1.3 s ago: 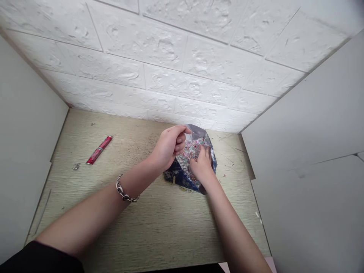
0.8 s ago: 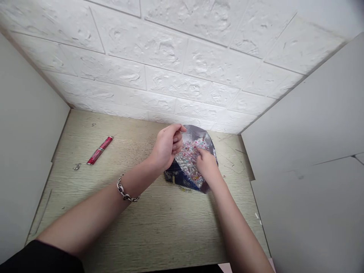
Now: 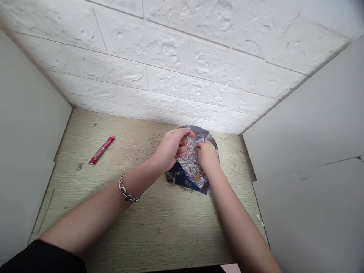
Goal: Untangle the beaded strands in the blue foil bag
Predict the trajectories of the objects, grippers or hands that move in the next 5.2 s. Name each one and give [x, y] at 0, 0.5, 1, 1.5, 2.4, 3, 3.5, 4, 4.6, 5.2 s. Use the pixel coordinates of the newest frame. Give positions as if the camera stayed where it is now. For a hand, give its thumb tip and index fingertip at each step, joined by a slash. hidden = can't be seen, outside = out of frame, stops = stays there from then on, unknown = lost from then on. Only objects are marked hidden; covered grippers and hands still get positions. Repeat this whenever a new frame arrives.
left hand: [189, 131]/[191, 137] [194, 133]/[197, 140] [194, 133]/[197, 141] [194, 133]/[197, 141] [196, 138]/[199, 145] [206, 152]/[208, 160] [205, 147]/[207, 155] [201, 157]/[194, 159] [203, 161]/[198, 165] [203, 161]/[199, 167]
right hand: [200, 148]/[195, 148] [200, 149]/[196, 151] [206, 140]/[205, 142] [202, 139]/[200, 141] [199, 143]/[197, 143] [207, 149]/[207, 151] [206, 151]/[205, 152] [207, 151]/[207, 152] stops

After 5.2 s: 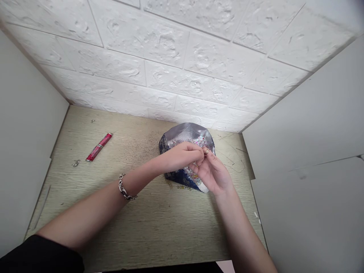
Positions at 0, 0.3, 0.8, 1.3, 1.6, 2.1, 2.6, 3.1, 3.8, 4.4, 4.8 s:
left hand: [201, 158]/[197, 165] [204, 162]/[200, 170] [202, 161]/[201, 169] [202, 161]/[200, 169] [202, 161]/[198, 168] [201, 160]/[198, 167] [201, 158]/[196, 165] [208, 153]/[206, 165] [208, 151]/[211, 155] [208, 150]/[210, 148] [208, 152]/[212, 150]
right hand: [207, 150]/[205, 151] [207, 150]/[204, 150] [208, 151]/[206, 151] [208, 152]/[205, 151] [208, 152]/[205, 151] [208, 151]/[206, 151] [207, 152]/[205, 152] [205, 152]/[205, 151] [211, 147]/[207, 149] stops

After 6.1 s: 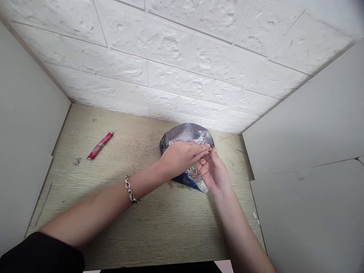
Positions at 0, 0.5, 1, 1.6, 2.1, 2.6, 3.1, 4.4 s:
yellow and clear beaded strand: [210, 150] [209, 150] [209, 151] [209, 153] [208, 154] [206, 158] [195, 164] [197, 170]
left hand: [205, 153]/[208, 148] [204, 155]/[207, 148] [201, 156]/[204, 152] [205, 157]/[204, 155] [205, 156]/[203, 155] [204, 158]/[203, 162] [203, 153]/[207, 168] [211, 161]/[210, 169]
right hand: [212, 146]/[208, 149] [209, 148]/[206, 151] [209, 151]/[206, 154] [213, 149]/[207, 153] [210, 150]/[204, 157] [234, 144]/[234, 151] [218, 155]/[214, 151] [267, 152]/[261, 153]

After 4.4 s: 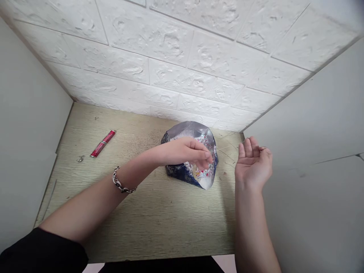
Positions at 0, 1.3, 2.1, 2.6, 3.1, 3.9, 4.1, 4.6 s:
yellow and clear beaded strand: [198, 167] [182, 132] [189, 157] [192, 168] [189, 155] [205, 151] [211, 152] [192, 153]
left hand: [213, 158]/[212, 166] [187, 107]/[191, 115] [196, 152]/[195, 155] [214, 161]/[203, 172] [190, 120]/[188, 124] [168, 98]/[166, 100] [174, 102]/[174, 106] [199, 129]/[195, 136]
right hand: [268, 150]/[262, 150] [242, 147]/[236, 150] [274, 156]/[260, 160] [190, 171]/[204, 185] [223, 153]/[212, 152] [218, 147]/[215, 149] [230, 145]/[225, 147] [204, 164]/[197, 163]

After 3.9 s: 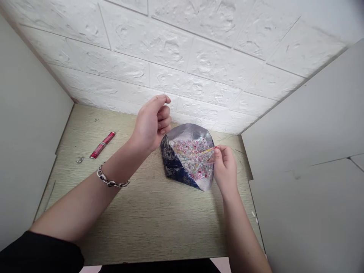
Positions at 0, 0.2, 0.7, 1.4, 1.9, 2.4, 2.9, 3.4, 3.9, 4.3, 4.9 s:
yellow and clear beaded strand: [204, 153] [209, 154] [191, 155] [193, 157] [192, 162] [193, 163] [195, 162] [194, 165] [193, 166] stops
left hand: [168, 102]/[166, 103] [174, 105]/[174, 109] [198, 131]/[194, 138] [201, 137]/[198, 145] [203, 141]/[195, 149] [199, 147]/[190, 154] [203, 151]/[195, 160] [204, 151]/[198, 160] stops
right hand: [217, 149]/[213, 151] [228, 148]/[224, 149] [203, 165]/[196, 165] [201, 162]/[199, 165] [199, 160]/[197, 163] [198, 159]/[196, 162] [206, 150]/[205, 151] stops

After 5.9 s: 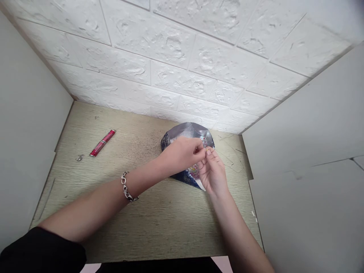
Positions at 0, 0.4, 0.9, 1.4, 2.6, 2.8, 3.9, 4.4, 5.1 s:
yellow and clear beaded strand: [193, 168] [193, 168] [193, 169] [194, 168] [193, 168] [192, 170] [194, 159] [191, 154] [195, 161]
left hand: [203, 152]/[197, 158] [203, 152]/[196, 159] [203, 153]/[196, 158] [204, 152]/[200, 159] [197, 153]/[193, 157] [199, 153]/[195, 156] [185, 144]/[183, 147] [182, 146]/[180, 149] [187, 150]/[183, 157]
right hand: [207, 151]/[208, 150] [206, 151]/[208, 150] [206, 151]/[208, 150] [207, 151]/[208, 150] [225, 147]/[208, 140] [222, 144]/[207, 140] unknown

